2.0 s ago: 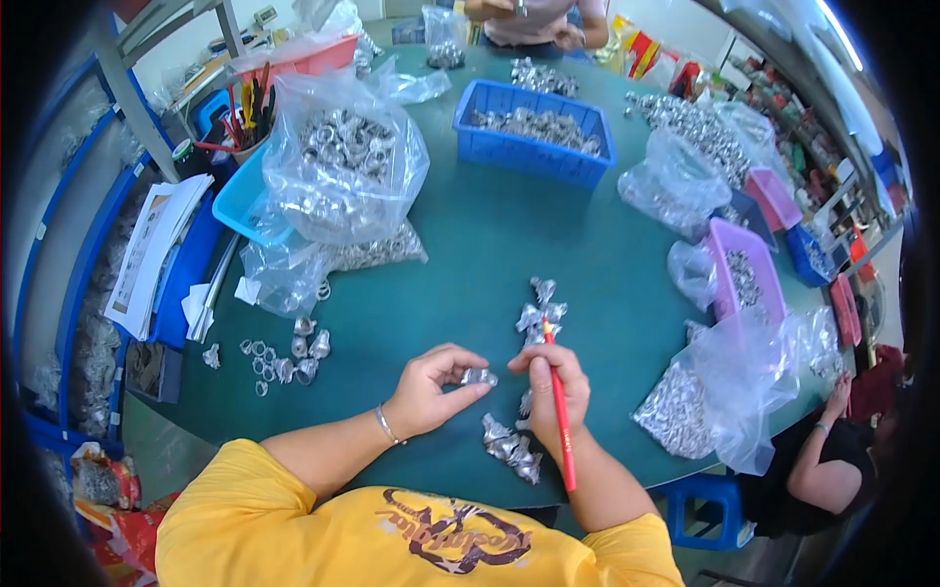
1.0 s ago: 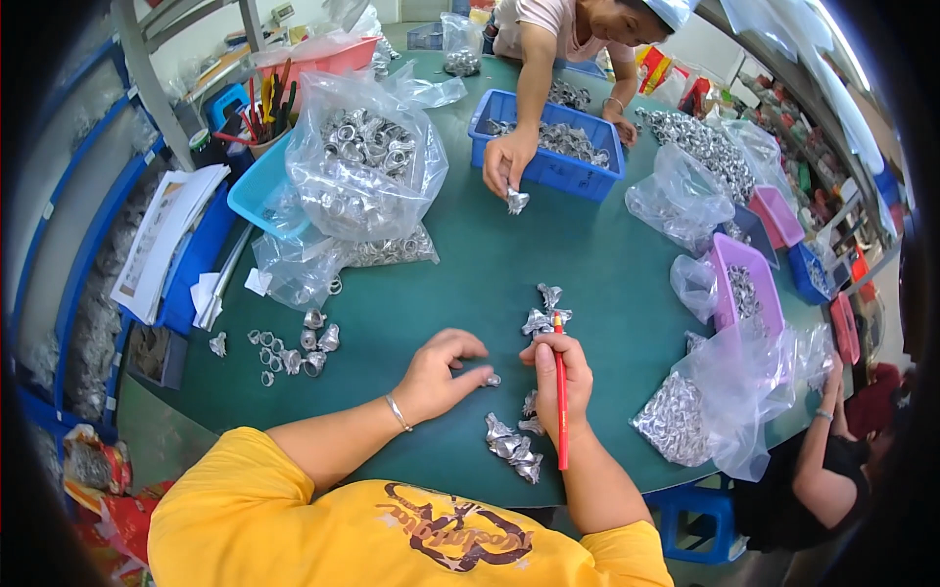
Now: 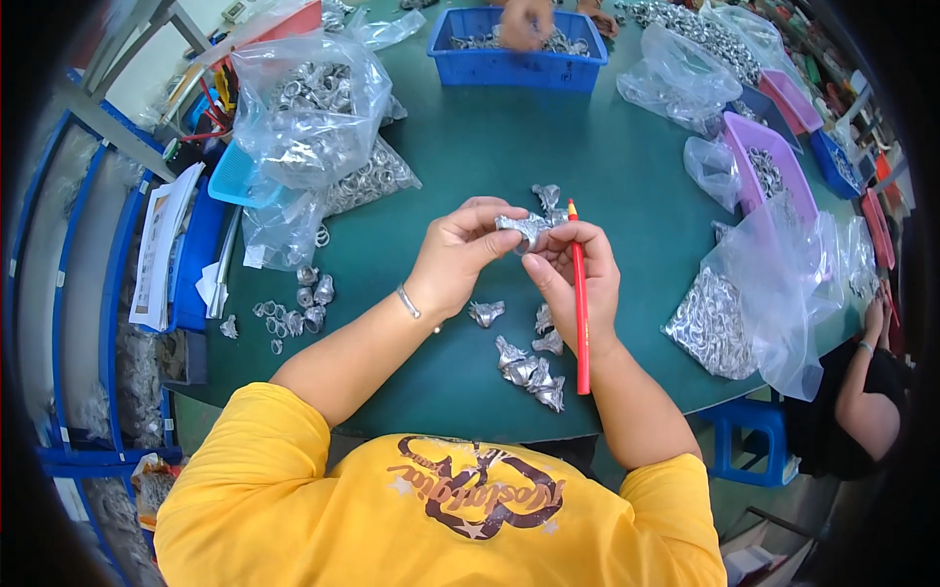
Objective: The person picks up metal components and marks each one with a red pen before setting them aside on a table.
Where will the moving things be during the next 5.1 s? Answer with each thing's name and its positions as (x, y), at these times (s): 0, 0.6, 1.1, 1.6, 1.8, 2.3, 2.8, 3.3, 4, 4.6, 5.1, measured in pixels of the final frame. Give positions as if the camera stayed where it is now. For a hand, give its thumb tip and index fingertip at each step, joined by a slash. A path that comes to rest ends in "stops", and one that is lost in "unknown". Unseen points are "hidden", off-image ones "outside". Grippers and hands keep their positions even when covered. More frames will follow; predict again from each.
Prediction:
red pen: (580, 296) (576, 307) (577, 304) (591, 305) (595, 298) (590, 295) (622, 275) (581, 309) (575, 308) (584, 303) (599, 288)
silver metal ring: (486, 311) (486, 311) (486, 311) (486, 311) (486, 311) (486, 311) (497, 307) (486, 299) (505, 304) (406, 225) hidden
silver metal ring: (523, 227) (509, 262) (502, 270) (308, 294) (311, 277) (309, 281) stops
left hand: (515, 232)/(522, 212) (491, 274)/(495, 256) (494, 292)/(488, 279) (303, 287)/(298, 287) (307, 279)/(299, 280) (333, 289)/(317, 276) (499, 325)/(502, 296) (493, 314)/(496, 289) (492, 302)/(496, 295) (415, 253)/(386, 232) (480, 308)/(482, 288)
right hand: (529, 257)/(550, 233) (513, 287)/(535, 258) (515, 288)/(538, 254) (541, 261)/(553, 248) (546, 253)/(556, 242) (544, 248)/(550, 240) (575, 225)/(581, 214) (519, 301)/(530, 277) (520, 293)/(531, 263) (540, 265)/(547, 252) (554, 241)/(561, 232)

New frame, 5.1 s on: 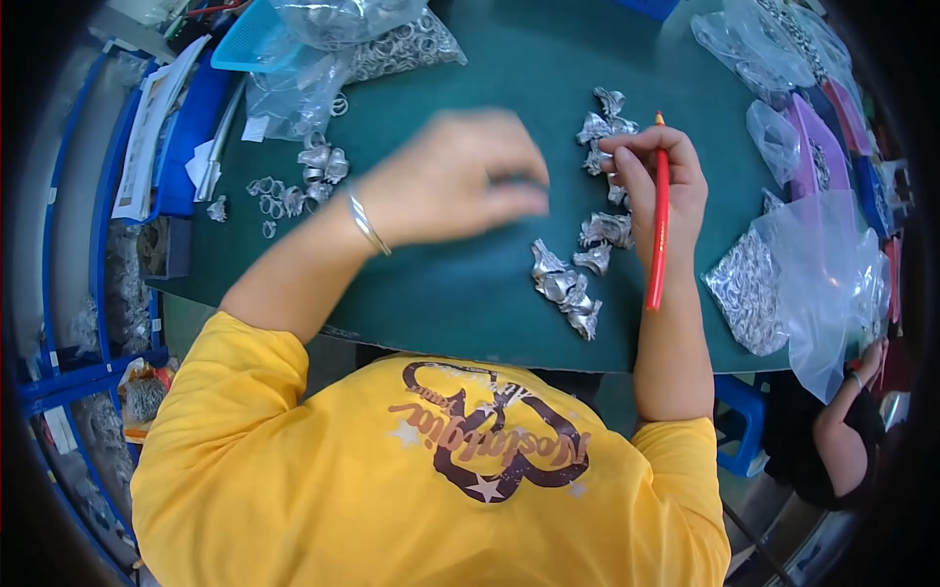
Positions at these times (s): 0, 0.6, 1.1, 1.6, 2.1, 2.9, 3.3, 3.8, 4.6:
red pen: (661, 213) (606, 238) (621, 232) (610, 241) (669, 241) (645, 230) (619, 241) (660, 216) (605, 235)
silver metal ring: (546, 261) (529, 185) (533, 192) (528, 190) (528, 197) (529, 208) (538, 186) hidden hidden
silver metal ring: (560, 285) (560, 285) (560, 285) (560, 285) (560, 285) (560, 285) (560, 285) (560, 285) (521, 178)
left hand: (528, 201)/(537, 178) (537, 211)/(538, 165) (534, 211)/(540, 186) (537, 213)/(529, 181) (533, 222)/(532, 193) (531, 218)/(538, 184) (536, 221)/(545, 173) outside (534, 205)/(525, 175)
right hand: (622, 148)/(632, 140) (551, 203)/(571, 180) (572, 179)/(579, 159) (553, 202)/(568, 177) (600, 208)/(603, 212) (592, 168)/(589, 158) (554, 220)/(579, 209) (625, 152)/(641, 149) (547, 209)/(561, 184)

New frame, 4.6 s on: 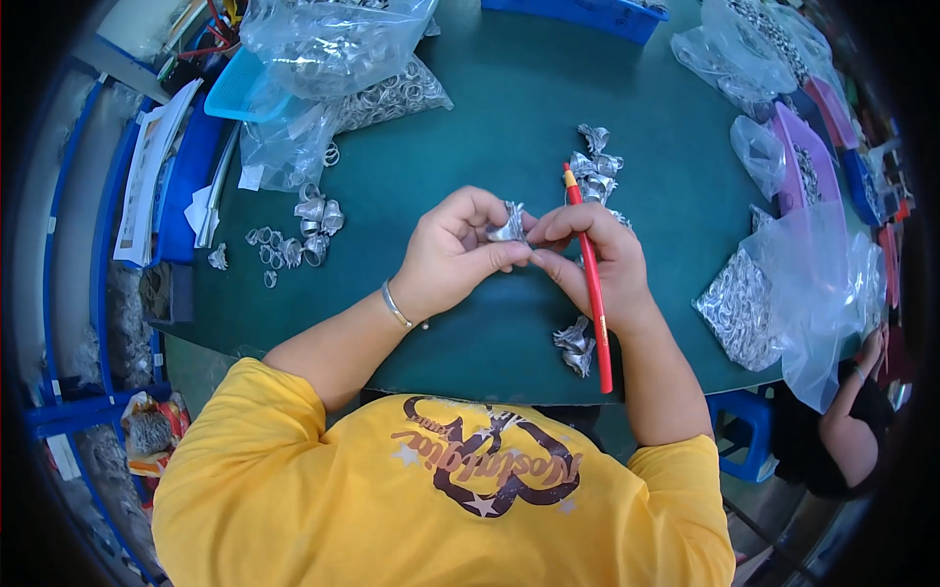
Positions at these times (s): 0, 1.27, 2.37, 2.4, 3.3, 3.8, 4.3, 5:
red pen: (592, 277) (639, 295) (644, 288) (643, 290) (643, 284) (665, 261) (701, 238) (740, 230)
silver metal ring: (508, 225) (515, 247) (511, 257) (512, 257) (519, 269) (521, 256) (504, 262) hidden
left hand: (522, 253)/(512, 223) (522, 262)/(517, 226) (517, 266)/(522, 210) (517, 267)/(522, 210) (514, 266)/(530, 245) (520, 270)/(528, 240) (524, 287)/(513, 245) (580, 265)/(577, 235)
right hand: (535, 256)/(546, 231) (560, 259)/(569, 257) (566, 260)/(574, 259) (565, 262)/(573, 261) (559, 256)/(567, 255) (605, 229)/(603, 227) (644, 195)/(640, 197) (697, 174)/(689, 174)

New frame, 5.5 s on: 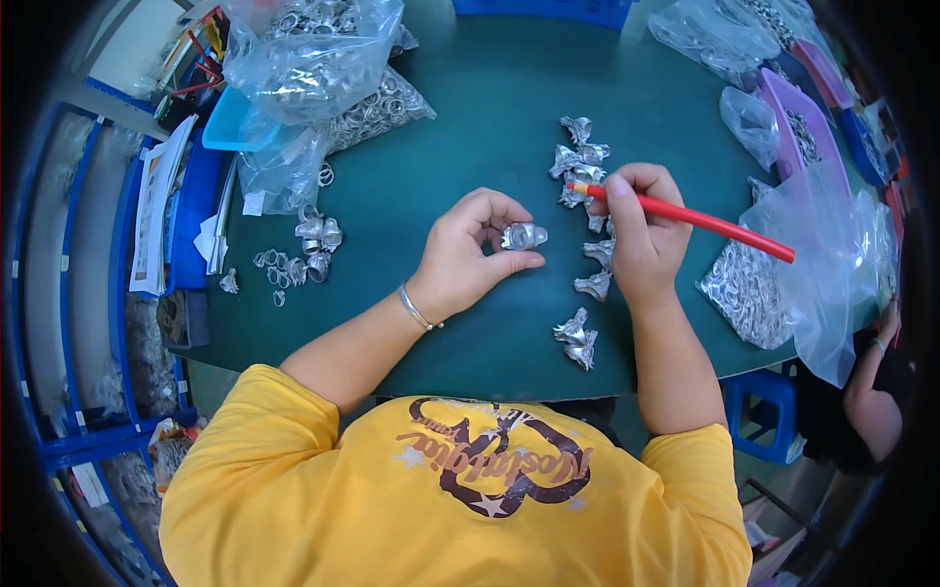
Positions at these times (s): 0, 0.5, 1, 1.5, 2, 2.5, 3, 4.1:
red pen: (683, 214) (649, 254) (614, 258) (605, 263) (584, 265) (600, 261) (601, 262) (589, 254)
silver metal ring: (523, 236) (510, 237) (524, 223) (524, 233) (517, 231) (524, 224) (518, 217) (525, 227)
left hand: (538, 258)/(527, 222) (534, 256)/(514, 221) (525, 242)/(522, 203) (506, 220)/(518, 215) (521, 253)/(502, 193) (522, 251)/(509, 201) (508, 224)/(511, 193) (511, 237)/(515, 212)
right hand: (614, 178)/(610, 183) (568, 209)/(568, 201) (546, 225)/(550, 209) (539, 229)/(553, 204) (532, 243)/(545, 212) (541, 235)/(563, 207) (535, 242)/(561, 206) (565, 220)/(575, 201)

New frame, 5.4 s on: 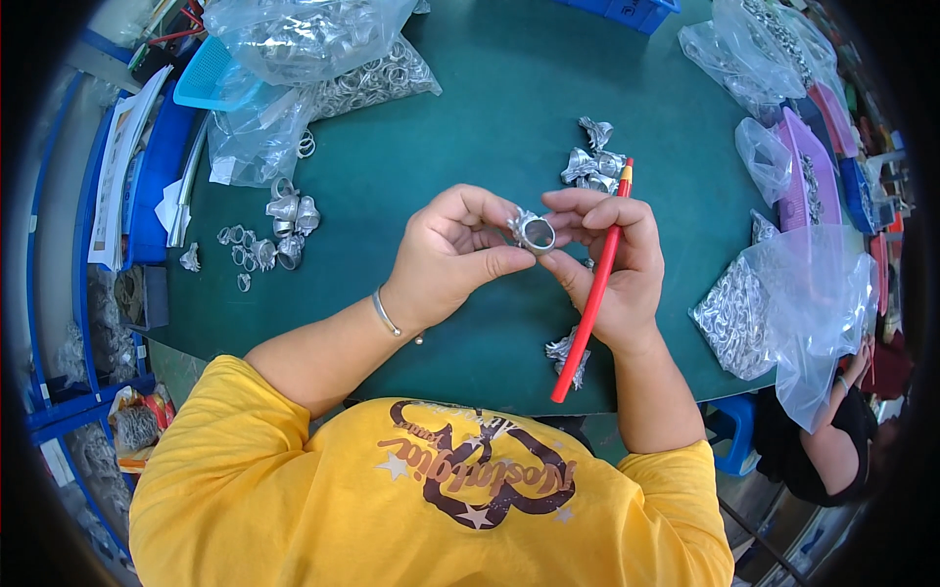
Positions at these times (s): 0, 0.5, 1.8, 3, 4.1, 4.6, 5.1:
red pen: (599, 280) (600, 289) (595, 294) (581, 288) (701, 238) (610, 282) (597, 271)
silver metal ring: (533, 230) (530, 235) (521, 237) (530, 235) (284, 192) stops
silver metal ring: hidden hidden hidden hidden (603, 256) (542, 236) (552, 232)
left hand: (521, 254)/(513, 213) (521, 255)/(523, 207) (517, 257)/(514, 222) (506, 239)/(507, 217) (588, 256)/(593, 244) (521, 244)/(528, 232) (528, 249)/(528, 242)
right hand: (541, 256)/(590, 218) (543, 256)/(585, 225) (543, 260)/(585, 233) (533, 262)/(569, 235) (701, 161)/(703, 173) (552, 259)/(579, 222) (543, 264)/(588, 229)

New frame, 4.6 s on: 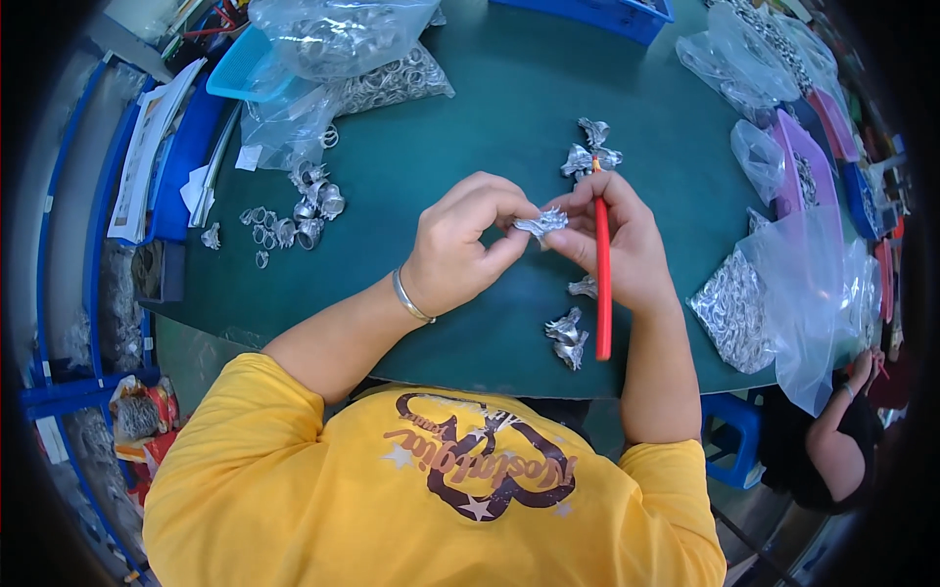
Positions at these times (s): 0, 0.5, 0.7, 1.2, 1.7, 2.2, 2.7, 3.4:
red pen: (604, 260) (591, 247) (603, 256) (585, 258) (654, 274) (658, 277) (678, 259) (663, 285)
silver metal ring: (542, 223) (551, 219) (548, 219) (535, 234) (521, 233) (525, 247) (537, 237) (528, 246)
left hand: (521, 225)/(527, 211) (527, 227)/(528, 223) (525, 232)/(525, 224) (537, 247)/(536, 210) (524, 246)/(528, 210) (532, 261)/(534, 221) stops
right hand: (548, 237)/(574, 205) (541, 243)/(581, 208) (546, 242)/(582, 198) (545, 249)/(572, 217) (609, 237)/(613, 242) (592, 247)/(602, 244) (633, 225)/(634, 226) (599, 253)/(608, 253)

